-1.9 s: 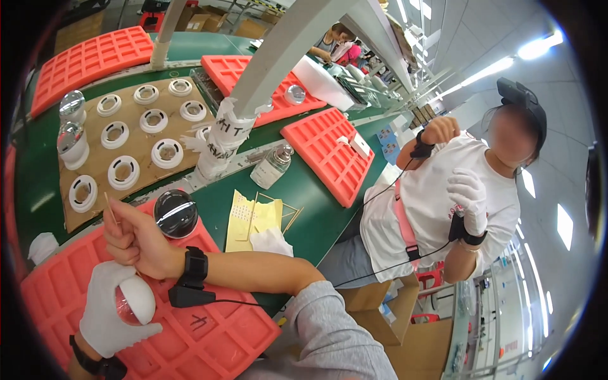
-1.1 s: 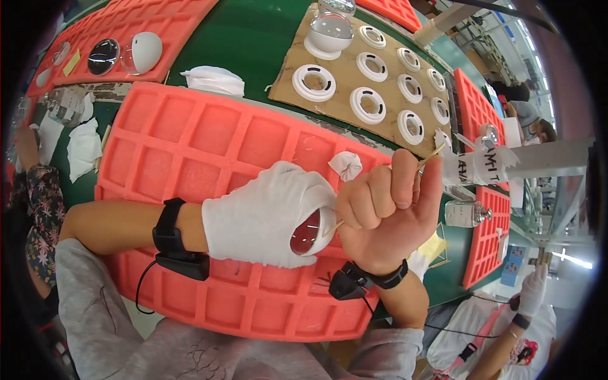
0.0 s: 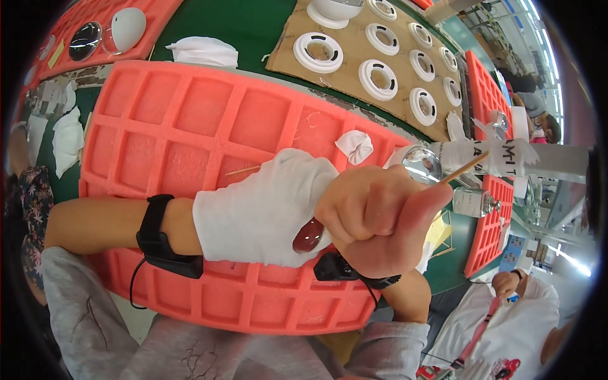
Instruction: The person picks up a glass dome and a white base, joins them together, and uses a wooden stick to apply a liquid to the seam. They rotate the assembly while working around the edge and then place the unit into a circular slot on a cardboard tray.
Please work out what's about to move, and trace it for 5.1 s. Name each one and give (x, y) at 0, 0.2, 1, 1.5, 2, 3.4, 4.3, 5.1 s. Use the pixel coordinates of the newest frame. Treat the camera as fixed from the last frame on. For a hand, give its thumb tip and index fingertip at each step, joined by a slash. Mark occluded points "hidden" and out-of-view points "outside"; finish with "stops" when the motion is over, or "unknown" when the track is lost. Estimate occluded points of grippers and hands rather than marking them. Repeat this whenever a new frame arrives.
glass dome with white base: (311, 235) (310, 236) (308, 221) (312, 229) (321, 223) (307, 233) (327, 210) hidden
thin wooden stick: (460, 171) (444, 165) (413, 130) (450, 166) hidden (438, 189) (362, 230) hidden
left hand: (314, 235)/(330, 202) (312, 237)/(326, 206) (311, 235)/(321, 198) (321, 232)/(323, 203) (324, 234)/(333, 199) (319, 237)/(314, 216) (324, 231)/(334, 191) (299, 241)/(335, 192)
right hand: (464, 183)/(385, 232) (450, 185)/(379, 232) (415, 157)/(376, 209) (446, 163)/(394, 217) (424, 146)/(396, 205) (441, 211)/(372, 236) (339, 222)/(339, 216) (308, 235)/(309, 226)

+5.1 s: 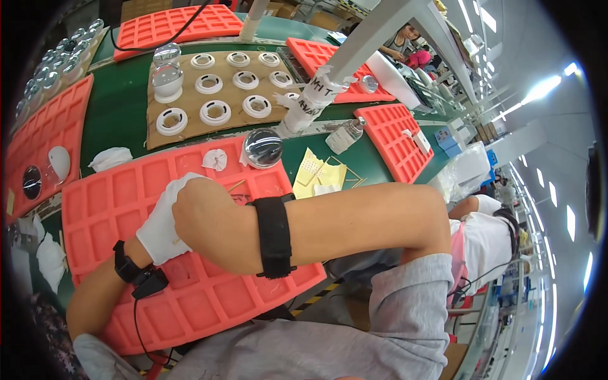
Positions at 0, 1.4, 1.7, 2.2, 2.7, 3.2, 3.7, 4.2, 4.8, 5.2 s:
glass dome with white base: hidden (230, 211) (233, 209) (222, 210) (208, 223) (201, 228) (228, 223) (232, 223) (229, 223) (224, 217)
thin wooden stick: hidden (254, 234) (263, 234) (229, 218) (189, 226) (202, 229) (264, 237) (276, 234) (281, 227) (294, 233)
left hand: (214, 233)/(212, 189) (226, 224)/(219, 201) (223, 222)/(220, 202) (219, 221)/(214, 197) (218, 222)/(213, 205) (211, 232)/(207, 194) (218, 236)/(228, 202) (219, 233)/(231, 202) (218, 233)/(229, 201) (219, 229)/(225, 197)
right hand: (219, 228)/(218, 223) (241, 221)/(238, 219) (241, 218)/(240, 218) (232, 214)/(236, 202) (210, 206)/(216, 208) (216, 227)/(218, 223) (240, 233)/(250, 231) (243, 232)/(256, 231) (247, 236)/(262, 233) (266, 242)/(275, 241)

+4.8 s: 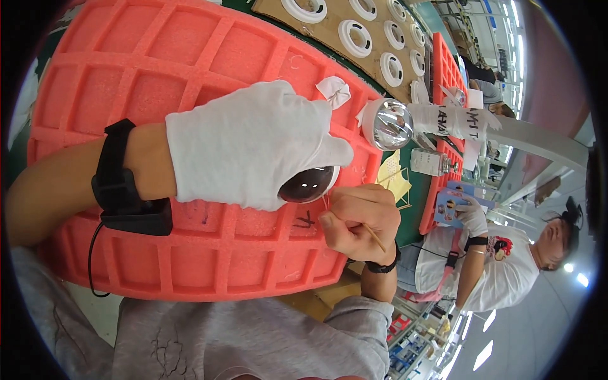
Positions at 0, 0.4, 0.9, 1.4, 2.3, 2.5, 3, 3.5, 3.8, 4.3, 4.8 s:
glass dome with white base: (310, 183) (310, 174) (312, 171) (316, 173) (317, 170) (304, 168) (296, 171) (295, 178) (287, 180) (298, 167) (294, 171)
thin wooden stick: (374, 237) (386, 256) (342, 225) (337, 215) (358, 182) (365, 170) (467, 140) (464, 165) (454, 165) (434, 102) (458, 164)
left hand: (282, 182)/(330, 159) (289, 180)/(334, 154) (293, 177)/(333, 150) (297, 182)/(335, 151) (313, 177)/(323, 149) (295, 181)/(310, 148) (288, 181)/(308, 141) (275, 183)/(311, 143) (273, 185)/(308, 139) (298, 173)/(310, 141) (291, 177)/(305, 142)
right hand: (323, 216)/(344, 225) (348, 243)/(354, 244) (339, 208)/(342, 203) (330, 206)/(349, 199) (398, 205)/(376, 199) (490, 135)/(440, 168) (475, 145)/(404, 179) (471, 174)/(389, 196) (446, 173)/(379, 194) (431, 110)/(381, 158) (454, 147)/(385, 182)

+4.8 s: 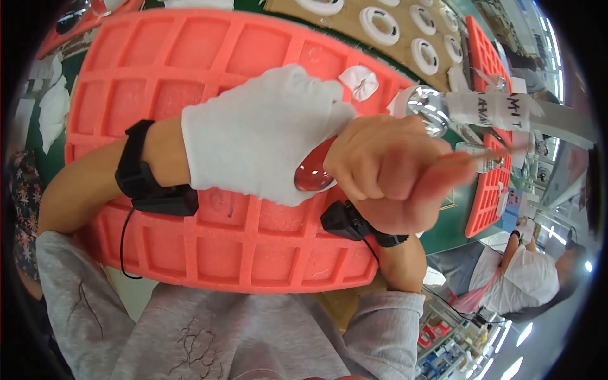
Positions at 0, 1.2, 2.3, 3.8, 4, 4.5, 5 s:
glass dome with white base: (315, 168) (313, 168) (326, 155) (327, 157) (325, 155) (322, 160) (317, 167)
thin wooden stick: (489, 155) (466, 99) (344, 189) (482, 66) (489, 78) (484, 62) (468, 52)
left hand: (313, 175)/(325, 138) (311, 184)/(345, 151) (312, 176)/(335, 124) (317, 185)/(325, 140) (311, 180)/(319, 131) (309, 186)/(313, 139) (307, 190)/(306, 155)
right hand: (481, 133)/(406, 178) (469, 97)/(442, 155) (348, 178)/(357, 165) (487, 96)/(419, 124) (483, 90)/(422, 132) (478, 78)/(420, 137) (473, 86)/(404, 149)

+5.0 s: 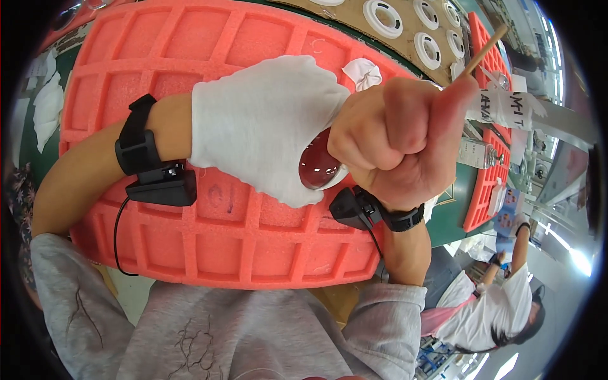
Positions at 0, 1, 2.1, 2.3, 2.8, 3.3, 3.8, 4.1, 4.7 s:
glass dome with white base: (321, 161) (309, 147) (317, 154) (328, 157) (341, 157) (313, 142) (287, 129) (285, 115) (284, 143)
thin wooden stick: (482, 53) (287, 144) (304, 150) (329, 163) (363, 183) hidden hidden hidden (256, 135)
left hand: (310, 185)/(310, 148) (314, 179)/(325, 133) (315, 175)/(320, 139) (316, 173)/(325, 132) (318, 175)/(319, 131) (294, 179)/(314, 147) (283, 161)/(304, 111) (280, 149)/(307, 93) (288, 177)/(307, 133)
right hand: (484, 87)/(413, 146) (344, 182)/(354, 170) (347, 177)/(350, 167) (357, 183)/(359, 179) (361, 184)/(370, 182) (314, 154)/(316, 140) (301, 121)/(299, 103) (308, 119)/(309, 104) (302, 160)/(307, 143)

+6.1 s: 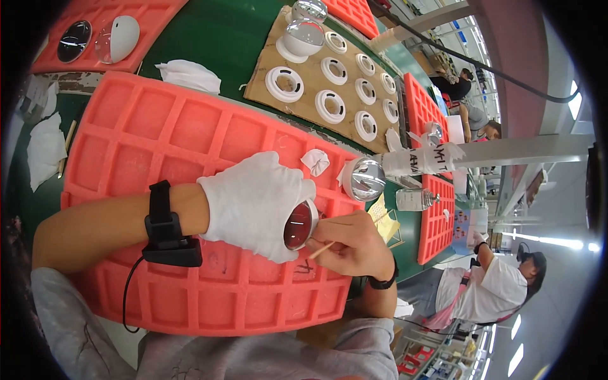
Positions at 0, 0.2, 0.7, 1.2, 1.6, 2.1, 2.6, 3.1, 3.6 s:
glass dome with white base: (300, 224) (301, 223) (276, 238) (293, 226) (283, 226) (282, 223) (279, 224) (281, 216) (279, 215)
thin wooden stick: (322, 249) (309, 231) (304, 233) (300, 234) (308, 242) (312, 245) (312, 247) (335, 261) (324, 230)
left hand: (289, 250)/(292, 220) (291, 248)/(294, 214) (282, 255)/(293, 219) (291, 249)/(313, 214) (275, 242)/(297, 212) (276, 241)/(299, 210) (272, 242)/(296, 214) (273, 246)/(306, 202) (268, 245)/(310, 201)
right hand: (313, 249)/(317, 246) (320, 242)/(327, 234) (295, 230)/(296, 221) (315, 242)/(312, 234) (310, 246)/(303, 241) (310, 246)/(309, 243) (313, 249)/(313, 248) (329, 262)/(328, 264) (324, 239)/(319, 234)

